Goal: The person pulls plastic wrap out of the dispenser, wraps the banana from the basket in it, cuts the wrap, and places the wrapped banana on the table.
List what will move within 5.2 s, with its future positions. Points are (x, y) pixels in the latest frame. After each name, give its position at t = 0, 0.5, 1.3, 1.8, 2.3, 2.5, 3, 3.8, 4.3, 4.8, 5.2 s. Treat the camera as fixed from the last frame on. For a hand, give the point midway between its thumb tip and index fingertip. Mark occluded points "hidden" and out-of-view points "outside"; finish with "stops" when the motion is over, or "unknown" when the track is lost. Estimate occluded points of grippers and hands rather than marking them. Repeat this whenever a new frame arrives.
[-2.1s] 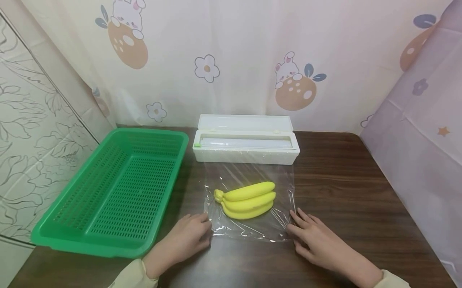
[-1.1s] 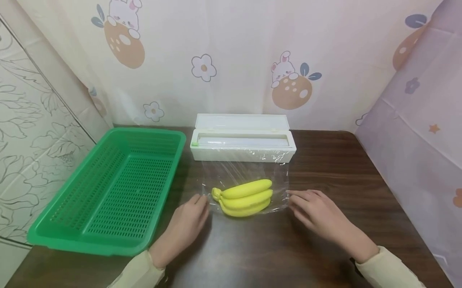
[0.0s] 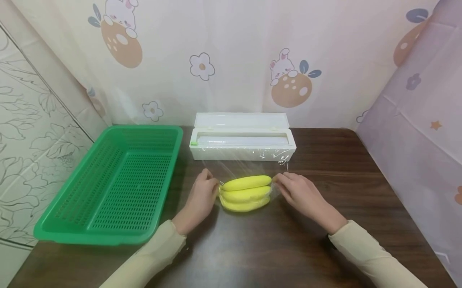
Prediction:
yellow banana bunch: (245, 194) (245, 191) (247, 182) (248, 179) (243, 173) (244, 172) (245, 170) (246, 164) (242, 162) (241, 162) (236, 163)
clear plastic wrap sheet: (245, 176) (245, 174) (245, 170) (244, 168) (241, 163) (242, 162) (243, 162) (244, 159) (241, 157) (239, 158) (230, 159)
left hand: (225, 185) (229, 183) (232, 181) (237, 182) (236, 176) (235, 176) (239, 173) (237, 165) (236, 163) (222, 161) (210, 159)
right hand: (282, 185) (275, 181) (276, 176) (282, 173) (266, 178) (266, 180) (266, 176) (263, 167) (260, 163) (259, 162) (245, 152)

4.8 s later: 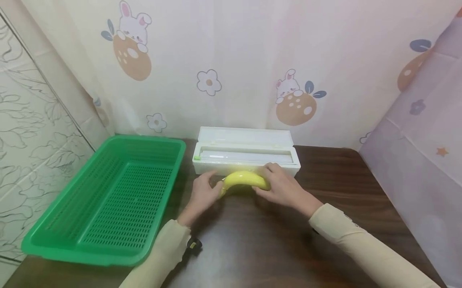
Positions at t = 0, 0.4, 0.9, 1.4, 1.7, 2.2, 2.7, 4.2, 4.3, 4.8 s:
left hand: (225, 178) (213, 175) (208, 165) (209, 159) (207, 156) stops
right hand: (263, 180) (249, 169) (221, 159) (209, 158) (208, 158) (207, 159) (208, 160) (211, 160) stops

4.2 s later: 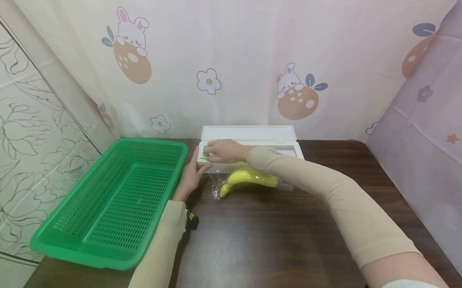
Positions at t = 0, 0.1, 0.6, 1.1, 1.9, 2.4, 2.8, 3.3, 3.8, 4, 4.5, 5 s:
green sliding cutter tab: (204, 156) (204, 156) (206, 156) (208, 156) (217, 156) (219, 156) (222, 156) (234, 156) (237, 156) (238, 156) (242, 156) (248, 156)
right hand: (214, 159) (213, 159) (215, 159) (218, 158) (226, 159) (228, 160) (231, 160) (244, 160) (246, 160) (247, 160) (250, 160) (256, 160)

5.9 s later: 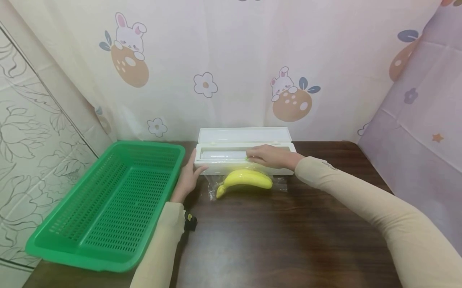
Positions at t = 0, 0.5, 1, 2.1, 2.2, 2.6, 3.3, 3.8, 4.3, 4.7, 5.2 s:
green sliding cutter tab: (249, 158) (255, 157) (263, 157) (271, 158) (272, 158) (273, 158) (273, 157) (274, 158) (276, 157) (285, 157) (289, 158)
right hand: (259, 161) (266, 161) (271, 162) (280, 161) (281, 162) (281, 161) (283, 162) (284, 162) (284, 161) (295, 162) (299, 160)

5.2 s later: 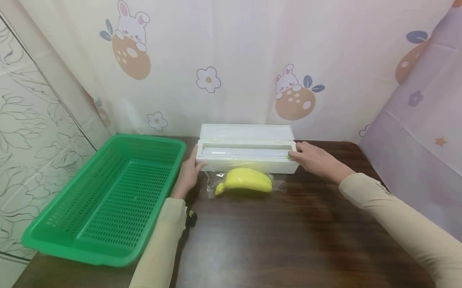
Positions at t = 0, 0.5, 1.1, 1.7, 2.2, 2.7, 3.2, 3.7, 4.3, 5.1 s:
yellow banana bunch: (245, 180) (245, 180) (245, 180) (245, 180) (245, 180) (250, 200) (252, 203) (253, 204) (255, 204) (252, 197)
clear plastic wrap sheet: (245, 178) (245, 178) (245, 178) (248, 187) (251, 192) (252, 199) (253, 202) (253, 203) (254, 203) (253, 195)
left hand: (208, 153) (207, 153) (208, 153) (212, 154) (217, 172) (217, 196) (219, 209) (228, 210) (230, 198) (229, 196)
right hand: (301, 159) (309, 158) (290, 160) (287, 161) (296, 174) (300, 198) (296, 208) (287, 212) (289, 201) (289, 202)

